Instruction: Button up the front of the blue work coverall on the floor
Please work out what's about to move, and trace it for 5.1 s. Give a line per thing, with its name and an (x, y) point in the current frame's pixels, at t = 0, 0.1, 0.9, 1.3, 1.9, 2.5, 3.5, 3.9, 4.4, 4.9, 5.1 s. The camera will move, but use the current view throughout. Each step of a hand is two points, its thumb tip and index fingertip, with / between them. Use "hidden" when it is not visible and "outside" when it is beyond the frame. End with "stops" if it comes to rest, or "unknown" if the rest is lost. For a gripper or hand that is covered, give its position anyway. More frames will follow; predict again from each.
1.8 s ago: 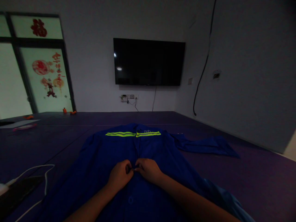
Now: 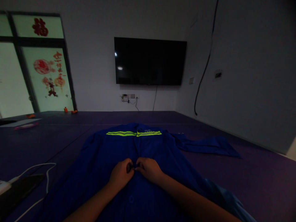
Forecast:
left hand: (132, 170)/(133, 168) (132, 170)/(134, 168) (132, 170)/(134, 169) (133, 170)/(134, 169) (133, 170)/(134, 169) (133, 169)/(133, 170) (136, 200)/(127, 194) (132, 207)/(129, 201) (133, 204)/(129, 201) (132, 194)/(125, 196) (133, 194)/(126, 197)
right hand: (137, 170)/(136, 166) (137, 169)/(136, 166) (137, 169)/(136, 167) (137, 169)/(136, 166) (137, 169)/(136, 167) (137, 168)/(137, 166) (138, 173)/(138, 174) (136, 205)/(138, 204) (136, 214)/(135, 207) (133, 208)/(134, 209) (133, 206)/(134, 208)

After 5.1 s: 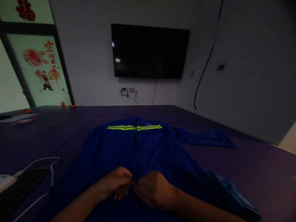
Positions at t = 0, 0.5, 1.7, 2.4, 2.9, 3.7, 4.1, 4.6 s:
right hand: (137, 194)/(138, 195) (139, 196)/(140, 196) (139, 196)/(136, 194) (138, 195)/(135, 193) (138, 195)/(136, 194) (137, 195)/(134, 179) (137, 196)/(137, 186) (137, 195)/(139, 187)

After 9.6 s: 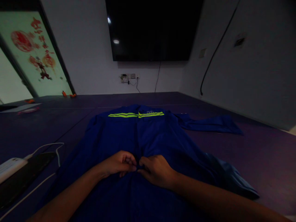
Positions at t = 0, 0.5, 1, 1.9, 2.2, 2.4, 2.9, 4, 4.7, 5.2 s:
left hand: (137, 170)/(136, 168) (133, 170)/(135, 166) (133, 159)/(133, 159) (138, 159)/(130, 164) (138, 159)/(130, 164) (138, 159)/(130, 165) (139, 159)/(131, 166) (130, 171)/(137, 167) (133, 175)/(137, 170) (134, 175)/(137, 170)
right hand: (140, 172)/(140, 166) (146, 152)/(148, 152) (149, 147)/(151, 147) (139, 174)/(140, 173) (135, 174)/(135, 170) (136, 172)/(136, 172) (138, 174)/(137, 175) (137, 175)/(133, 162) (139, 178)/(140, 173) (139, 178)/(140, 173)

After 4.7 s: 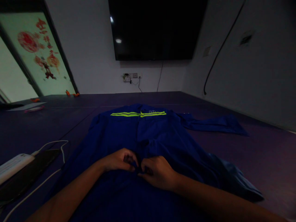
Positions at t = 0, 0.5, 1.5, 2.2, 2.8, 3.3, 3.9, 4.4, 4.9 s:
left hand: (135, 173)/(139, 168) (136, 173)/(139, 168) (137, 174)/(137, 167) (137, 173)/(134, 167) (122, 163)/(123, 159) (120, 179)/(134, 184) (134, 146)/(132, 137) (136, 137)/(135, 129) (136, 127)/(138, 122)
right hand: (141, 176)/(142, 171) (141, 176)/(142, 171) (142, 173)/(144, 171) (141, 174)/(146, 172) (156, 151)/(160, 157) (167, 171)/(150, 172) (148, 145)/(147, 135) (144, 133)/(143, 126) (142, 124)/(142, 120)

